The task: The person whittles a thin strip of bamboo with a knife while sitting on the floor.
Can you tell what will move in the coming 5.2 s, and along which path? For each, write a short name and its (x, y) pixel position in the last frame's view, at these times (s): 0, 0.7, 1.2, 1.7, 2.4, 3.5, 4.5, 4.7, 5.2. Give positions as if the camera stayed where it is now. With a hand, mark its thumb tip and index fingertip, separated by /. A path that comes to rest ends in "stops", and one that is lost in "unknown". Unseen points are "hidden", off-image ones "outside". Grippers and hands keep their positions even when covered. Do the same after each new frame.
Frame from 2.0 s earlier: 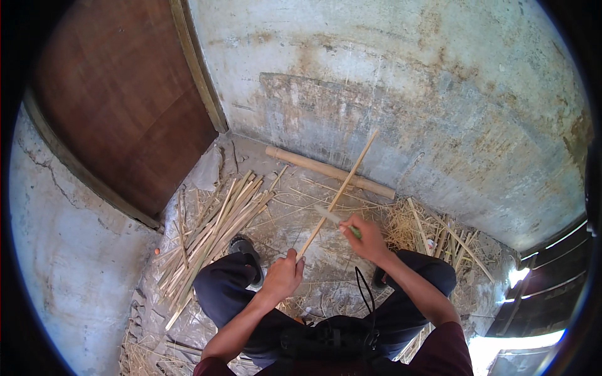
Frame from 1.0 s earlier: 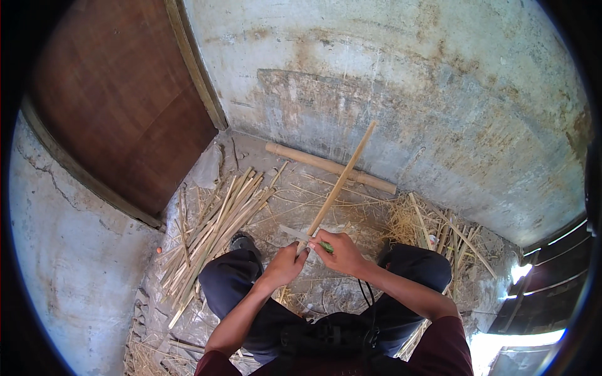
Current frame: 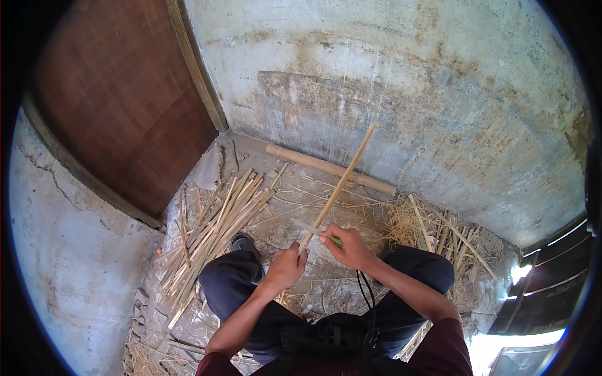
long bamboo strip: (337, 191) (339, 189) (339, 189) (338, 187) (336, 188) (347, 203) (344, 195) (346, 195) (350, 207)
green-handled knife: (323, 235) (327, 226) (328, 225) (326, 223) (340, 202) (374, 175) (354, 194) (371, 179) (398, 159)
left hand: (308, 253)/(299, 254) (307, 252)/(297, 252) (306, 253)/(296, 253) (306, 252)/(295, 252) (302, 255)/(292, 255) (305, 267)/(296, 264) (306, 261)/(296, 258) (306, 262)/(297, 259) (305, 272)/(296, 267)
right hand: (324, 239)/(328, 237) (327, 230)/(331, 229) (329, 231)/(331, 228) (325, 228)/(329, 226) (340, 205)/(344, 205) (374, 175)/(376, 178) (353, 200)/(355, 200) (370, 181)/(373, 182) (398, 161)/(401, 165)

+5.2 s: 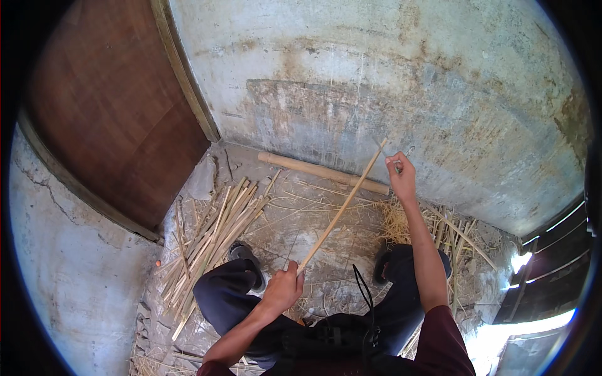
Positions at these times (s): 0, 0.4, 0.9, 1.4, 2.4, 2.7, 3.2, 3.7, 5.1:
long bamboo strip: (343, 208) (331, 201) (331, 194) (334, 172) (334, 185) (334, 183) (335, 184) (334, 185) (330, 181)
green-handled knife: (388, 158) (392, 161) (325, 216) (329, 210) (316, 231) (316, 230) (329, 216) (332, 210) (330, 205)
left hand: (303, 274)/(294, 270) (298, 268)/(289, 265) (302, 257)/(293, 260) (302, 240)/(292, 241) (303, 246)/(292, 247) (301, 247)/(293, 247) (300, 251)/(291, 252) stops
right hand: (388, 160)/(391, 163) (391, 162)/(394, 163) (327, 223)/(329, 216) (332, 219)/(335, 212) (320, 239)/(324, 231) (318, 238)/(323, 234) (329, 224)/(331, 220) (331, 217)/(334, 216) (330, 211)/(332, 210)

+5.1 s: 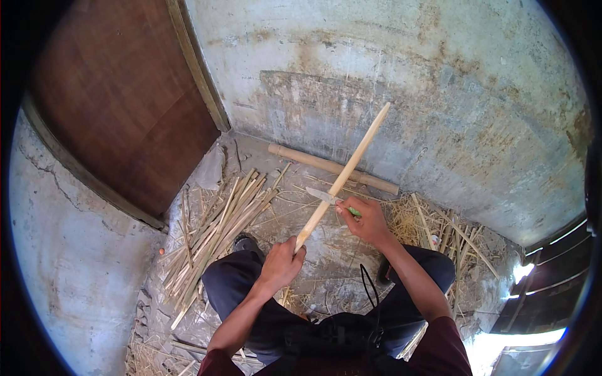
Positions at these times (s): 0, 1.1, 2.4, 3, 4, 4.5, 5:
long bamboo strip: (342, 178) (347, 187) (348, 180) (348, 173) (362, 149) (355, 162) (341, 160)
green-handled knife: (340, 203) (335, 214) (330, 225) (406, 161) (345, 208) (325, 220) (321, 214)
left hand: (303, 249)/(296, 250) (302, 258)/(296, 258) (303, 254)/(295, 253) (294, 260)/(290, 259) (323, 223)/(310, 222) (322, 237)/(319, 234) (308, 239)/(301, 236)
right hand: (340, 209)/(343, 209) (339, 219)/(339, 217) (332, 229)/(332, 228) (406, 164)/(408, 167) (348, 220)/(351, 211) (326, 230)/(329, 226) (324, 221)/(326, 219)

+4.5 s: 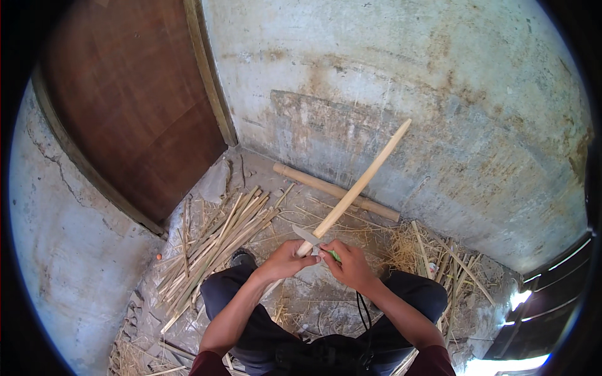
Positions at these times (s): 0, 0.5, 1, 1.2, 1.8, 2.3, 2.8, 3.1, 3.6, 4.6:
long bamboo strip: (356, 190) (342, 187) (342, 188) (344, 186) (342, 190) (335, 189) (351, 195) (356, 203) (351, 207) (340, 208)
green-handled knife: (322, 245) (318, 239) (318, 240) (319, 234) (386, 189) (391, 195) (346, 221) (388, 190) (427, 184) (327, 246)
left hand: (318, 261)/(315, 258) (305, 261)/(297, 259) (302, 264)/(293, 262) (302, 262)/(295, 261) (296, 269)/(288, 266) (300, 265)/(287, 268) (310, 260)/(300, 266) (311, 266)/(301, 270) (306, 270)/(296, 273) (301, 264)/(289, 268)
right hand: (322, 255)/(326, 251) (321, 246)/(323, 244) (320, 245)/(320, 244) (322, 242)/(322, 240) (381, 192)/(383, 196) (394, 195)/(392, 196) (350, 229)/(353, 223) (389, 197)/(391, 194) (425, 184)/(427, 183) (332, 252)/(334, 245)

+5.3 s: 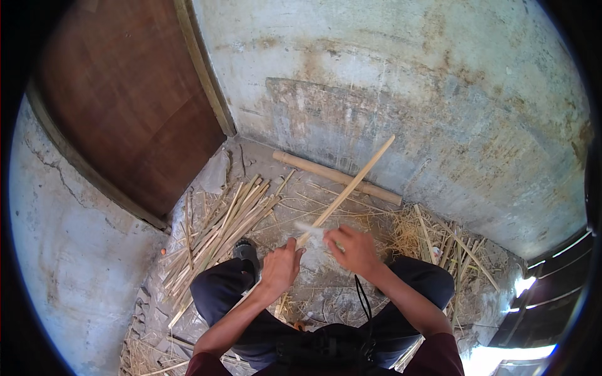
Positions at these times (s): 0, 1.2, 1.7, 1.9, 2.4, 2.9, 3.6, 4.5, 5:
long bamboo strip: (345, 193) (340, 182) (339, 190) (341, 194) (346, 206) (340, 213) (340, 209) (340, 183) (339, 190)
green-handled knife: (326, 235) (325, 231) (333, 215) (355, 194) (378, 182) (404, 172) (349, 220) (317, 244) (320, 236)
left hand: (302, 251)/(291, 250) (298, 249)/(289, 249) (297, 256)/(289, 255) (297, 260)/(288, 258) (295, 270)/(287, 267) (289, 277)/(281, 274) (300, 272)/(290, 263) (301, 252)/(296, 253) (299, 256)/(292, 260)
right hand: (329, 240)/(330, 235) (328, 235)/(328, 232) (337, 218)/(339, 216) (353, 201)/(353, 199) (375, 185)/(377, 184) (403, 174)/(404, 174) (351, 226)/(351, 222) (322, 246)/(322, 242) (323, 240)/(323, 237)

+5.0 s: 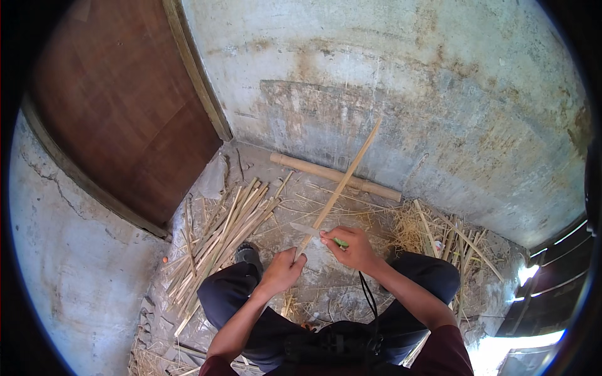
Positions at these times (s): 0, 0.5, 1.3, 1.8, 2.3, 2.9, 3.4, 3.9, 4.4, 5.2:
long bamboo strip: (339, 189) (339, 193) (343, 195) (339, 200) (339, 207) (337, 205) (336, 205) (348, 213) (331, 200) (327, 188)
green-handled knife: (323, 236) (337, 217) (359, 200) (339, 214) (374, 183) (377, 178) (382, 172) (414, 155) (357, 196) (326, 225)
left hand: (303, 257)/(295, 261) (304, 258)/(297, 263) (305, 264)/(298, 268) (300, 268)/(294, 272) (298, 272)/(291, 276) (297, 272)/(289, 278) (296, 275)/(290, 278) (300, 282)/(295, 284) (293, 273)/(287, 282) (292, 266)/(283, 273)
right hand: (326, 239)/(326, 236) (338, 224)/(338, 221) (352, 210)/(353, 207) (345, 215)/(346, 214) (371, 185)/(372, 184) (374, 180)/(375, 179) (379, 173)/(380, 172) (404, 160)/(404, 160) (360, 197)/(358, 195) (326, 237)/(326, 227)

